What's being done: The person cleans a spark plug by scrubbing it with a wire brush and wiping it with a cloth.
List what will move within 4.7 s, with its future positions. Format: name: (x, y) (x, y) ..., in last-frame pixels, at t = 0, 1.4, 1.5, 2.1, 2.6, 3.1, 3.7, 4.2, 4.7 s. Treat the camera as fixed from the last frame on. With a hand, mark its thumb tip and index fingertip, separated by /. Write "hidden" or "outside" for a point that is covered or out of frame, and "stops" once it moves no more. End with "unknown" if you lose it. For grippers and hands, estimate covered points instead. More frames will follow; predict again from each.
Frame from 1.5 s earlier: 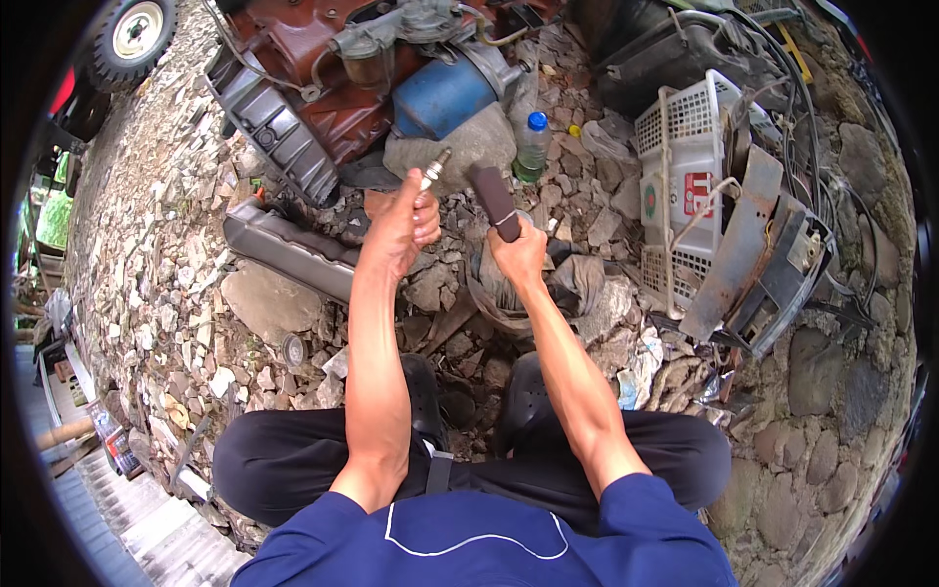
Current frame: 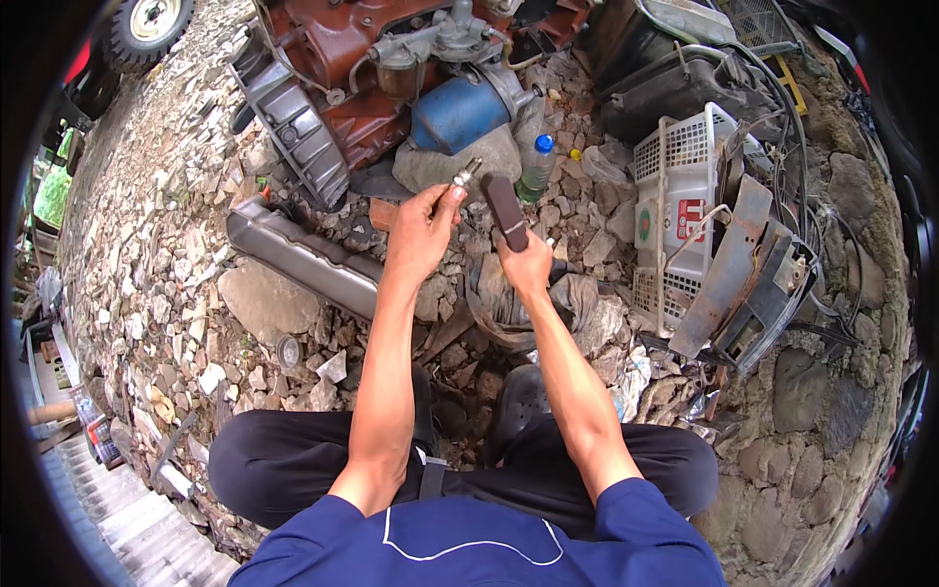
spark plug: (464, 176) (462, 204) (463, 209) (463, 201) (459, 198) (474, 212) (456, 189) (445, 204) (478, 219)
wooden-handled wire brush: (506, 213) (511, 234) (516, 221) (515, 217) (506, 240) (514, 229) (494, 238) (493, 223) (526, 209)
left hand: (460, 191)/(458, 197) (455, 210)/(453, 201) (456, 213)/(454, 204) (457, 210)/(456, 200) (448, 205)/(450, 196) (468, 217)/(467, 209) (450, 200)/(447, 191) (431, 201)/(443, 210) (466, 216)/(473, 218)
right hand: (505, 239)/(514, 228) (503, 252)/(512, 253) (499, 239)/(507, 238) (501, 239)/(510, 237) (502, 259)/(512, 259) (504, 251)/(512, 252) (500, 261)/(509, 260) (492, 242)/(502, 243) (503, 218)/(501, 214)

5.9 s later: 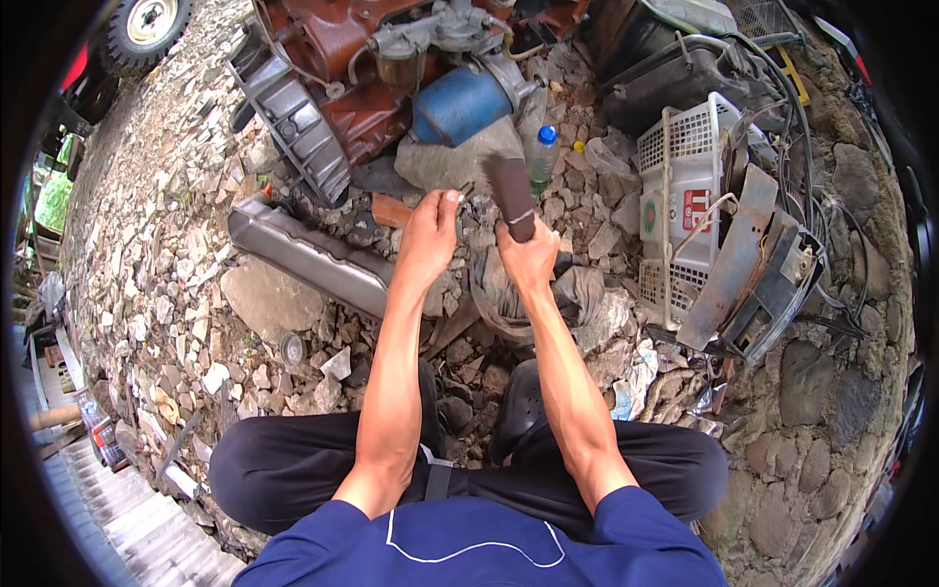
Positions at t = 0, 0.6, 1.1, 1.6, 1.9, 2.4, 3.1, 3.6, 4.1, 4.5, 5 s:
spark plug: (459, 195) (436, 206) (435, 206) (428, 216) (438, 215) (456, 214) (458, 201) (476, 232) (469, 226) (462, 222) (454, 216)
wooden-handled wire brush: (514, 200) (544, 200) (595, 213) (580, 222) (570, 214) (552, 248) stops
plastic bottle with blue cap: (541, 160) (541, 160) (541, 160) (541, 160) (541, 160) (535, 154) (500, 203) (504, 242) (503, 248) (563, 174) (537, 161)
left hand: (452, 189)/(452, 197) (425, 177)/(443, 181) (421, 184)/(438, 178) (424, 193)/(444, 202) (429, 194)/(449, 210) (451, 192)/(480, 208) (453, 191)/(460, 184) (475, 217)/(482, 213) (476, 218)/(484, 233) (453, 202)/(455, 231) (459, 213)/(468, 227)
right hand: (501, 223)/(512, 217) (524, 231)/(530, 242) (573, 235)/(580, 245) (573, 249)/(587, 245) (565, 239)/(589, 229) (526, 176)/(558, 158) (542, 249)/(549, 201) (559, 277)/(562, 238) (552, 286)/(553, 243) (557, 195)/(590, 168) (522, 180)/(554, 170)

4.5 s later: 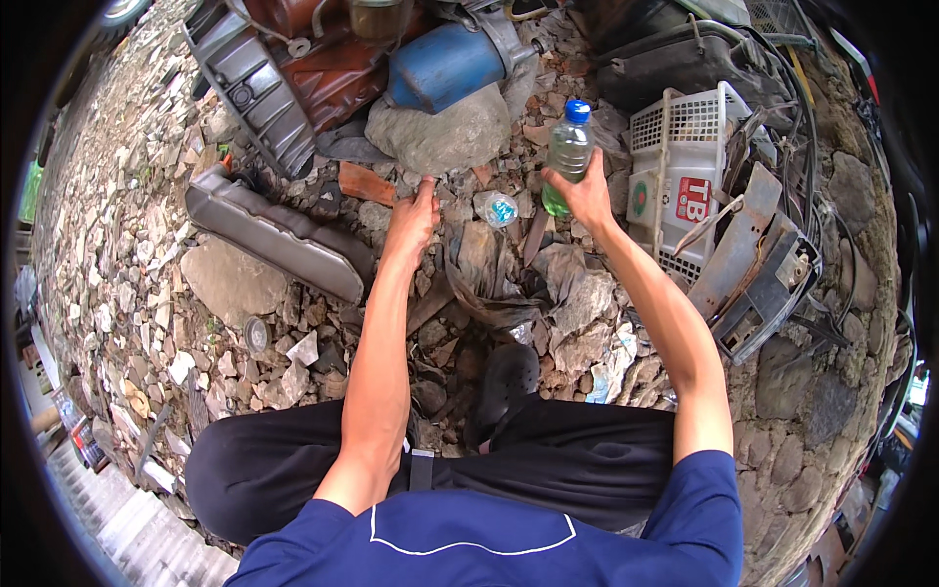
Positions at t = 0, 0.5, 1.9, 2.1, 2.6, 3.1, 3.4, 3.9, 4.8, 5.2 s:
spark plug: (440, 198) (431, 191) (447, 222) (451, 213) (446, 201) (440, 188) (437, 180) (455, 172) (445, 165) (445, 175)
plastic bottle with blue cap: (568, 158) (531, 135) stops
dirty gray cloth rag: (499, 289) (499, 289) (512, 293) (517, 286) (457, 221) (457, 234) (461, 230) (482, 228) (459, 244) (446, 252)
left hand: (430, 177)/(432, 208) (437, 189)/(446, 204) (444, 200)/(458, 209) (447, 200)/(466, 203) (457, 185)/(458, 171) (452, 187)/(456, 164) (444, 177)/(437, 171) (441, 169)/(438, 167) (458, 165)/(446, 169) (449, 173)/(443, 165)
right hand: (547, 173)/(583, 146) (506, 152)/(540, 143) (577, 271)/(580, 263) (576, 263)/(575, 261) (487, 179)/(485, 167) (460, 196)/(465, 221) (473, 188)/(483, 201) (513, 171)/(506, 159) (475, 198)/(477, 182) (466, 199)/(440, 199)

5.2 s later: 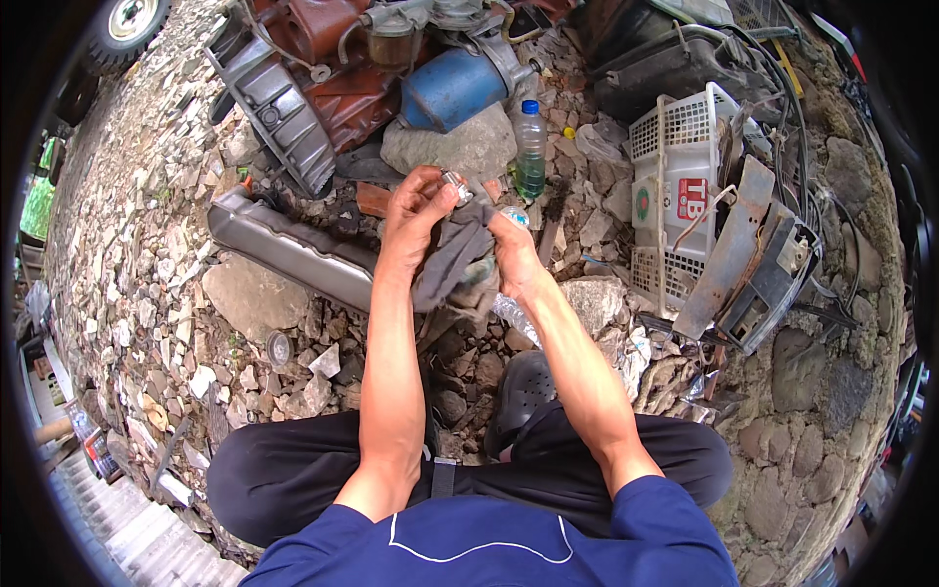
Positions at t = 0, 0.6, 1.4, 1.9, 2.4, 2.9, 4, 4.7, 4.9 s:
spark plug: (458, 186) (486, 178) (461, 156) (473, 167) (469, 172) (468, 181) (467, 164) (446, 162) (458, 171)
dirty gray cloth rag: (462, 252) (479, 243) (485, 222) (479, 228) (471, 254) (477, 269) (513, 220) (484, 207) (484, 216)
left hand: (461, 185)/(455, 178) (471, 169)/(469, 164) (464, 165)/(461, 156) (480, 174)/(479, 156) (471, 170)/(468, 161) (464, 175)/(466, 165) (466, 175)/(457, 143) (466, 171)/(446, 160) (476, 180)/(461, 171)
right hand: (478, 208)/(453, 210) (509, 178)/(486, 185) (503, 199)/(505, 204) (501, 202)/(509, 198) (488, 206)/(498, 214) (494, 198)/(487, 205) (569, 159)/(538, 161) (500, 202)/(508, 190) (503, 207)/(515, 200)

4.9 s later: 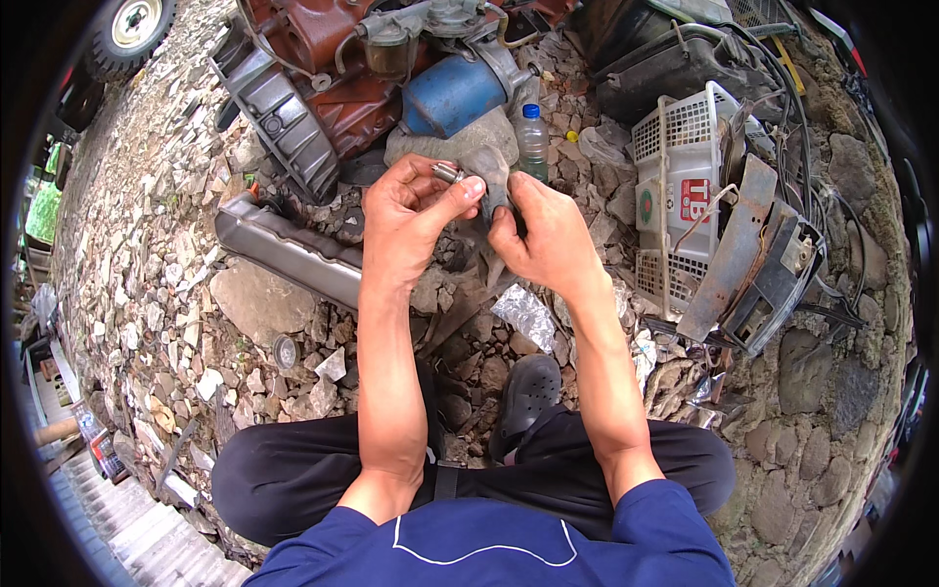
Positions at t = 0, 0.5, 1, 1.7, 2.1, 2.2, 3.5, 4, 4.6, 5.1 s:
spark plug: (456, 176) (455, 176) (453, 181) (452, 172) (442, 167) (439, 168) (453, 166) (459, 163) (455, 154) (451, 161)
dirty gray cloth rag: (483, 220) (470, 269) (468, 275) (512, 220) (494, 199) (479, 209) (553, 203) (539, 180) (568, 196) (485, 192)
left hand: (474, 185)/(459, 176) (472, 180)/(452, 186) (467, 183)/(455, 183) (455, 164)/(443, 169) (454, 167)/(434, 173) (460, 173)/(439, 177) (441, 165)/(438, 141) (460, 171)/(450, 140) (424, 159)/(440, 124) (469, 166)/(469, 149)
right hand: (502, 211)/(513, 204) (488, 209)/(490, 217) (479, 209)/(489, 223) (574, 162)/(547, 157) (521, 188)/(517, 189) (497, 200)/(499, 191) (635, 165)/(610, 142) (515, 185)/(522, 181) (623, 177)/(587, 148) (505, 194)/(512, 172)

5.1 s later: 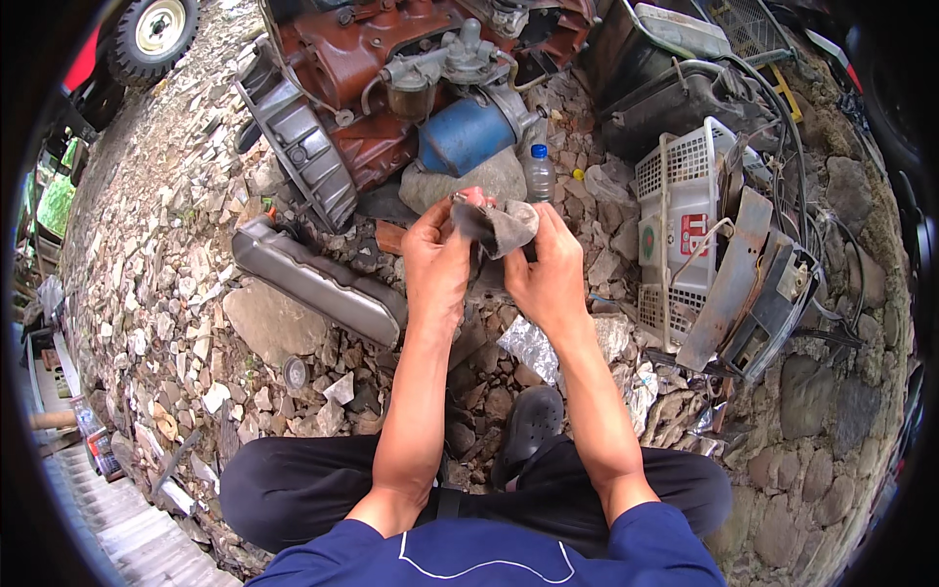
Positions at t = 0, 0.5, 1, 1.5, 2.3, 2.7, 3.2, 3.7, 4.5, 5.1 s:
spark plug: (464, 201) (477, 210) (472, 206) (483, 233) (475, 228) (487, 238) (482, 233) (496, 239) (468, 221) (476, 237)
dirty gray cloth rag: (494, 230) (499, 242) (502, 227) (506, 217) (506, 224) (508, 240) (507, 225) (509, 268) (500, 228) (498, 253)
left hand: (480, 206)/(481, 190) (483, 205)/(488, 199) (474, 210)/(479, 196) (495, 225)/(504, 225) (486, 222)/(486, 228) (503, 240)/(498, 234) (501, 234)/(495, 233) (511, 234)/(502, 232) (486, 221)/(480, 210) (491, 229)/(480, 231)
right hand: (513, 233)/(519, 213) (503, 235)/(506, 218) (504, 225)/(511, 217) (507, 223)/(504, 231) (508, 225)/(513, 215) (515, 219)/(512, 225) (510, 222)/(509, 225) (520, 218)/(510, 215) (537, 224)/(523, 213) (505, 263)/(517, 261)

